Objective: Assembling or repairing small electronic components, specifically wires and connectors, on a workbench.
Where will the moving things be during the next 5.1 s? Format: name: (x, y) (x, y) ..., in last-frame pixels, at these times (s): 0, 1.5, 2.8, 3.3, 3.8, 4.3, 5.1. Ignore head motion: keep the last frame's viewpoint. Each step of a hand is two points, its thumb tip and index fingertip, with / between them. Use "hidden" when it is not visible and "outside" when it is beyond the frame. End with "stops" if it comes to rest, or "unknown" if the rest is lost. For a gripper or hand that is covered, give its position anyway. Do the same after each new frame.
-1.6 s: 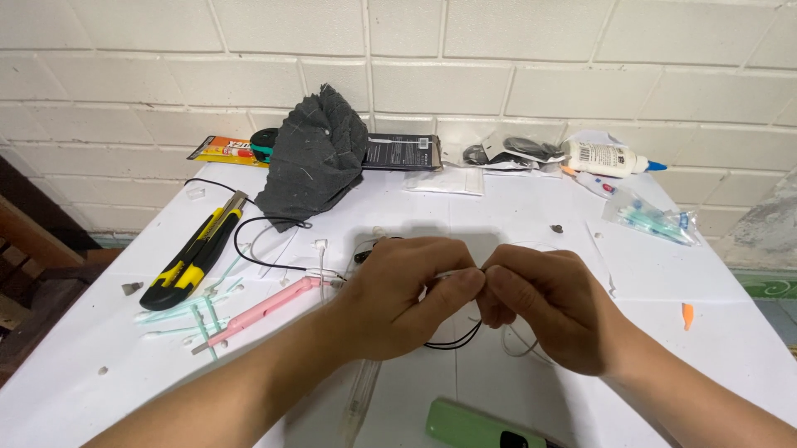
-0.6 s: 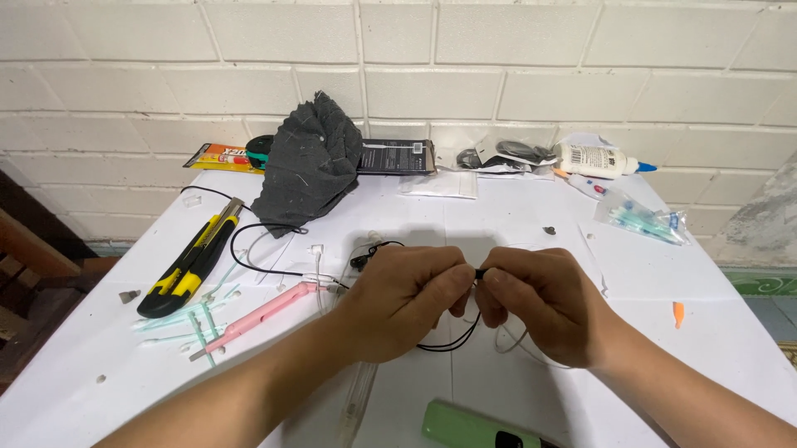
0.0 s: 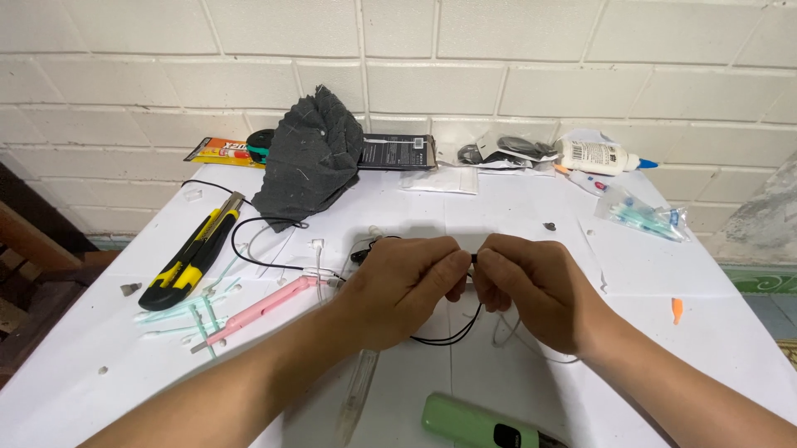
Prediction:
white wired earphones with black sleeve: (474, 260) (482, 263) (451, 188) (482, 231) (472, 223) (494, 235) (492, 238)
left hand: (461, 242)/(462, 289) (461, 240)/(463, 291) (399, 201)/(408, 246) (445, 236)/(471, 260) (453, 240)/(465, 202) (479, 253)/(483, 226) (480, 254)/(477, 240)
right hand: (489, 252)/(478, 296) (497, 256)/(478, 297) (612, 168)/(594, 181) (518, 226)/(501, 232) (545, 233)/(504, 241) (543, 217)/(546, 240) (505, 242)/(501, 239)

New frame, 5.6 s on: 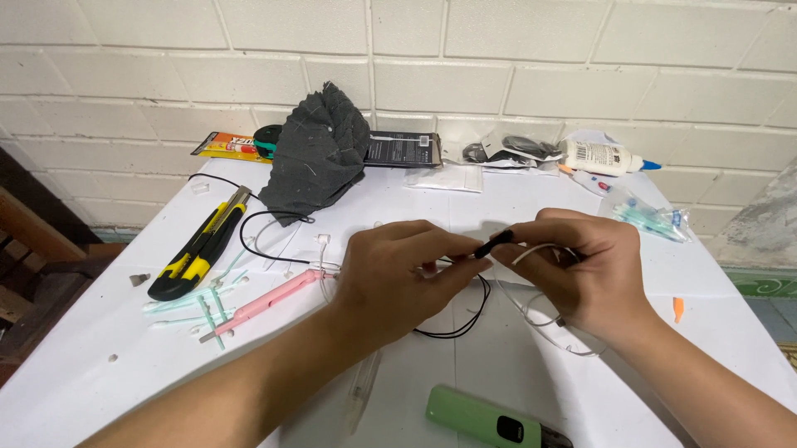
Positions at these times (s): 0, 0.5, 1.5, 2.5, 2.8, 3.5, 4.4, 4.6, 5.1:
white wired earphones with black sleeve: (494, 244) (487, 271) (486, 291) (495, 281) (497, 279) (483, 264) (477, 257) stops
left hand: (489, 259)/(478, 248) (480, 286)/(485, 264) (487, 308)/(464, 290) (489, 301)/(478, 279) (489, 305)/(485, 282) (475, 281)/(472, 262) (465, 269)/(464, 255) stops
right hand: (501, 248)/(499, 242) (490, 281)/(481, 269) (480, 305)/(484, 297) (486, 294)/(503, 283) (489, 291)/(506, 275) (536, 243)/(538, 265) (522, 247)/(526, 260) (517, 251)/(519, 257) (508, 252)/(507, 256)

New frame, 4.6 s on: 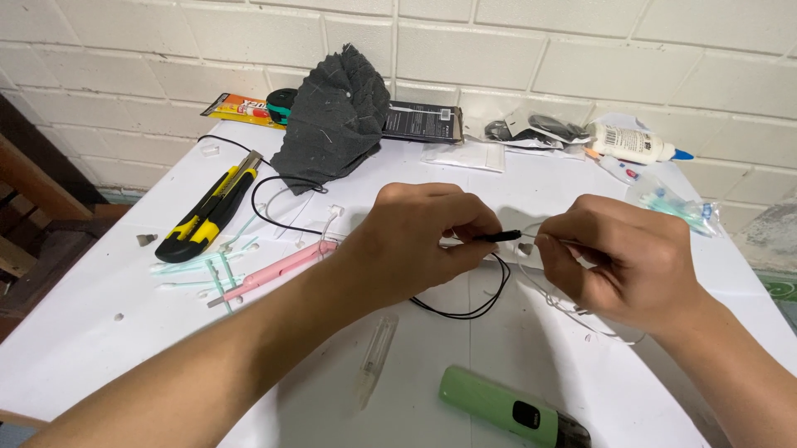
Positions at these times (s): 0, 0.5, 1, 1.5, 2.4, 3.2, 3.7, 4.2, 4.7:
white wired earphones with black sleeve: (504, 236) (503, 236) (506, 237) (497, 250) (516, 244) (518, 235) (523, 239) (514, 235) (510, 224)
left hand: (490, 247)/(492, 234) (491, 246)/(492, 234) (495, 250)/(501, 225) (491, 264)/(490, 248) (511, 271)/(506, 242) (519, 250)/(506, 245) (518, 247)/(517, 240) (512, 239)/(514, 230) (499, 224)/(501, 211)
right hand: (547, 233)/(550, 239) (538, 233)/(537, 237) (538, 235)/(528, 235) (531, 255)/(520, 244) (543, 240)/(530, 231) (547, 234)/(534, 233) (537, 236)/(530, 244) (529, 226)/(531, 275) (521, 233)/(516, 214)

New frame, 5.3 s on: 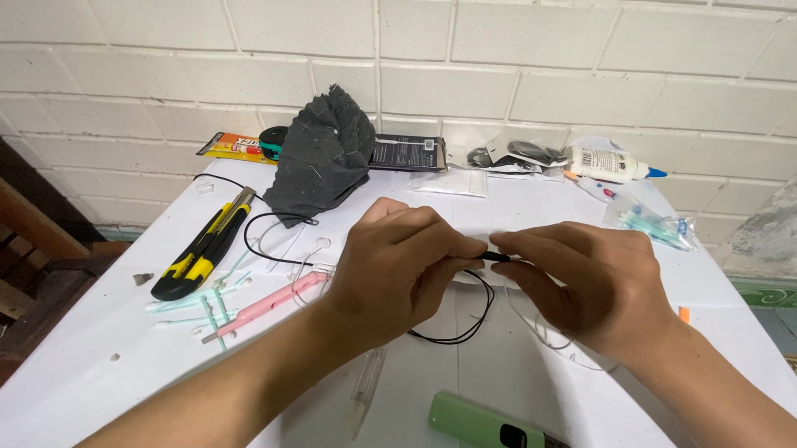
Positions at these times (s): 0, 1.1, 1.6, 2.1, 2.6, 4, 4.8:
white wired earphones with black sleeve: (494, 256) (495, 248) (500, 244) (494, 245) (486, 193) (697, 81) (469, 191)
left hand: (469, 246)/(474, 251) (457, 231)/(470, 241) (458, 228)/(472, 223) (475, 246)/(481, 226) (466, 184)/(474, 168) unknown
right hand: (497, 265)/(500, 242) (512, 259)/(489, 234) (547, 284)/(495, 245) (513, 355)/(465, 211) (483, 310)/(462, 274) (723, 285)/(561, 137) (515, 251)/(494, 224)

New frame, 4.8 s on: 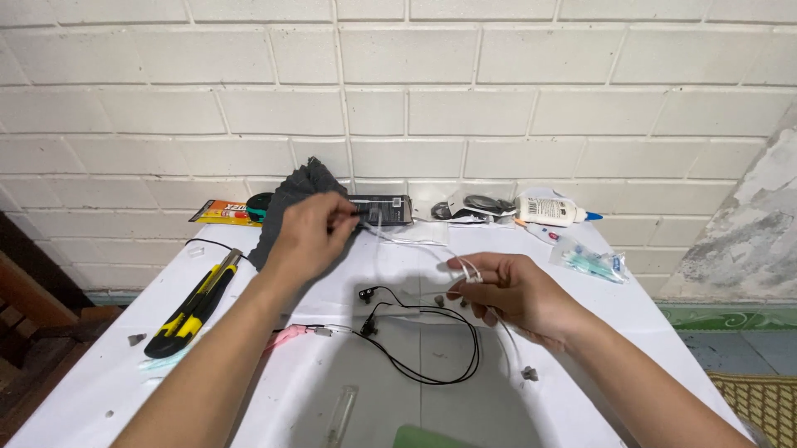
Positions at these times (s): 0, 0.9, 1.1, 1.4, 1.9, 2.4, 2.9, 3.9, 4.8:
white wired earphones with black sleeve: (423, 244) (436, 256) (441, 251) (438, 266) (466, 287) (464, 296) (458, 297) (454, 308) (451, 308)
grey silicone ear tip: (529, 373) (529, 373) (511, 352) (484, 322) (443, 276) stops
left hand: (350, 224)/(351, 213) (486, 351)/(500, 351) (503, 404)/(546, 390) (499, 363)/(524, 370) (437, 272)/(444, 263) (435, 274)/(442, 265) (434, 273)/(440, 265) (436, 279)/(445, 272) (442, 280)/(443, 275)
right hand: (462, 295)/(446, 272) (503, 262)/(491, 243) (499, 262)/(501, 249) (495, 261)/(489, 247) (471, 272)/(471, 251) (476, 274)/(471, 250) (464, 286)/(460, 266) (452, 293)/(449, 277) (449, 294)/(441, 279)

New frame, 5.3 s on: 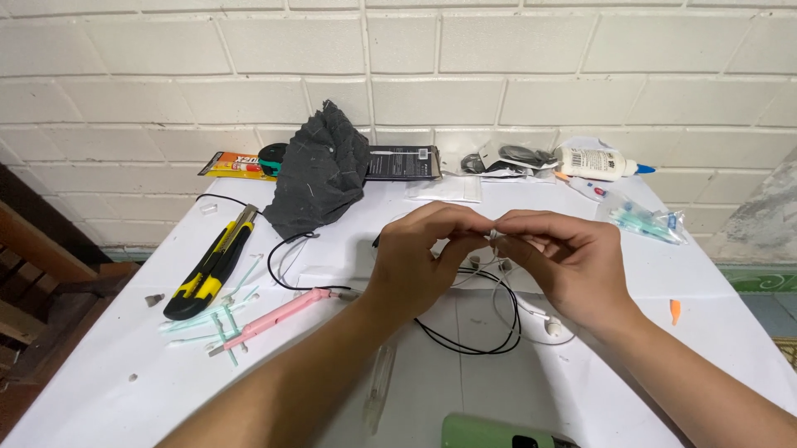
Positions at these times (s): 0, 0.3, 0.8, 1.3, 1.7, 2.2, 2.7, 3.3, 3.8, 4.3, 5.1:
white wired earphones with black sleeve: (497, 265) (498, 265) (500, 255) (496, 258) (498, 257) (501, 272) (497, 277) (500, 270) (502, 270) (498, 288) (508, 265)
left hand: (482, 233)/(490, 221) (482, 234)/(484, 230) (462, 210)/(463, 204) (476, 227)/(485, 222) (479, 233)/(490, 221) (491, 244)/(501, 228) (481, 240)/(491, 228) (490, 242)/(495, 235) (490, 242)/(494, 232) (500, 251)/(504, 229) (494, 241)/(497, 233)
right hand: (501, 249)/(498, 228) (494, 250)/(492, 229) (507, 240)/(508, 217) (503, 245)/(503, 221) (499, 246)/(501, 216) (499, 244)/(500, 217) (498, 250)/(494, 224) (509, 241)/(503, 219) (506, 240)/(485, 226) (504, 249)/(477, 234) (517, 236)/(506, 226)

